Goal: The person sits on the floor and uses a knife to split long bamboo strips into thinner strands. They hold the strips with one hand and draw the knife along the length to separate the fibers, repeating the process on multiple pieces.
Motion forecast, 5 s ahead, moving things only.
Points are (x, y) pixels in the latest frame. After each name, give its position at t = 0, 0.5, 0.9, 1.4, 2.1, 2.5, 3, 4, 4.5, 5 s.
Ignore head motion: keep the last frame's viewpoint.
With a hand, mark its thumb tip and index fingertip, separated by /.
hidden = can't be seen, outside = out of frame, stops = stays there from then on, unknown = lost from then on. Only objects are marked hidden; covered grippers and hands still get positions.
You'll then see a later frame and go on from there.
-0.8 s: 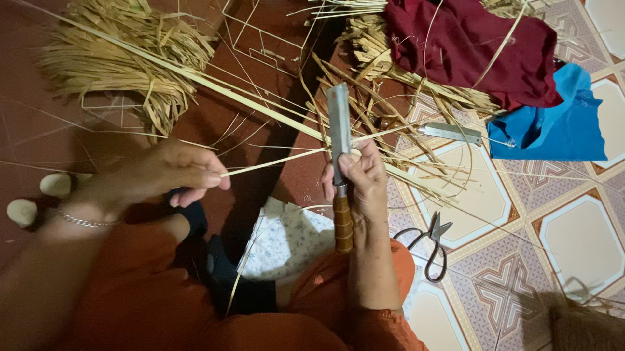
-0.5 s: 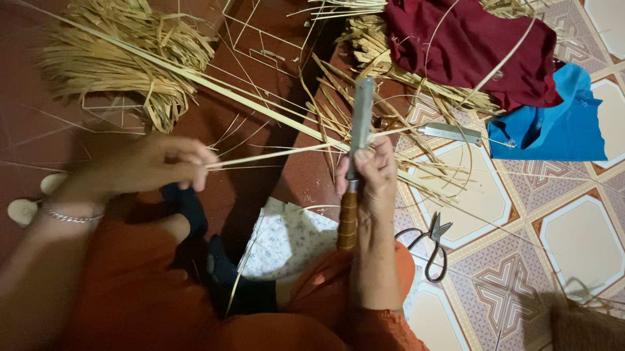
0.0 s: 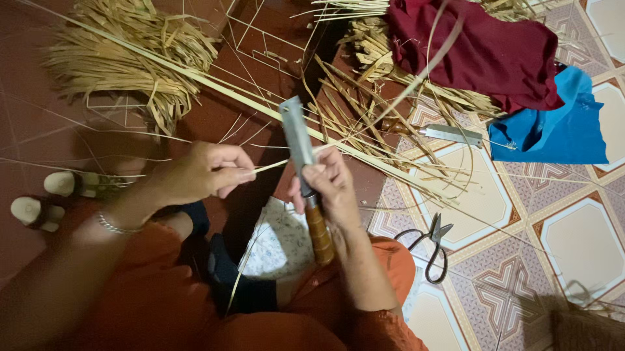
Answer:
knife with ridged wooden handle: (307, 180) (349, 166) (319, 170) (297, 180) (347, 163) (313, 171) (329, 168) (322, 169) (313, 173) (355, 165)
thin bamboo strip: (273, 165) (271, 159) (267, 161) (271, 167) (257, 149) (273, 153) (292, 151) (365, 136) (339, 140) (296, 146)
left hand: (250, 176)/(248, 181) (185, 179)/(189, 188) (199, 180)/(213, 169) (251, 179)/(250, 182) (154, 171)/(150, 169) (216, 169)/(218, 139) (250, 167)/(248, 170) (229, 153)/(231, 118) (257, 160)/(258, 158) (222, 157)/(217, 163)
right hand: (305, 166)/(310, 158) (354, 153)/(358, 142) (320, 158)/(326, 152) (299, 168)/(303, 159) (351, 146)/(355, 140) (316, 153)/(319, 148) (330, 150)/(334, 146) (326, 150)/(330, 147) (317, 154)/(321, 149) (362, 147)/(366, 142)

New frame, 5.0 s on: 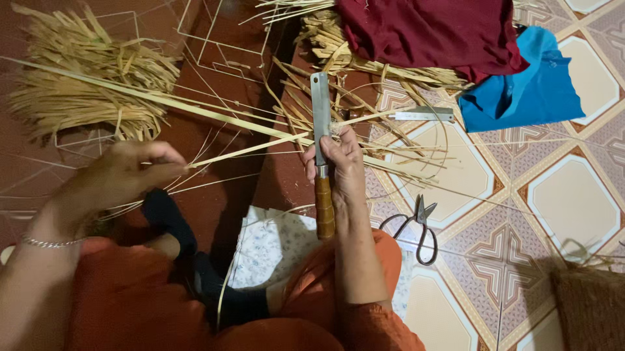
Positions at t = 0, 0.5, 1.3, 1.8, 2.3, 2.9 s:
knife with ridged wooden handle: (322, 156) (348, 151) (367, 145) (352, 140) (360, 142) (369, 142)
thin bamboo strip: (259, 147) (238, 150) (132, 64) hidden hidden (184, 198)
left hand: (186, 171)/(183, 177) (150, 170)/(151, 172) (64, 150)/(74, 152) (32, 203)/(43, 203) unknown
right hand: (324, 138)/(329, 132) (352, 134)/(360, 129) (373, 119)/(373, 119) (350, 109)/(349, 109) (358, 117)/(354, 115) (368, 123)/(365, 119)

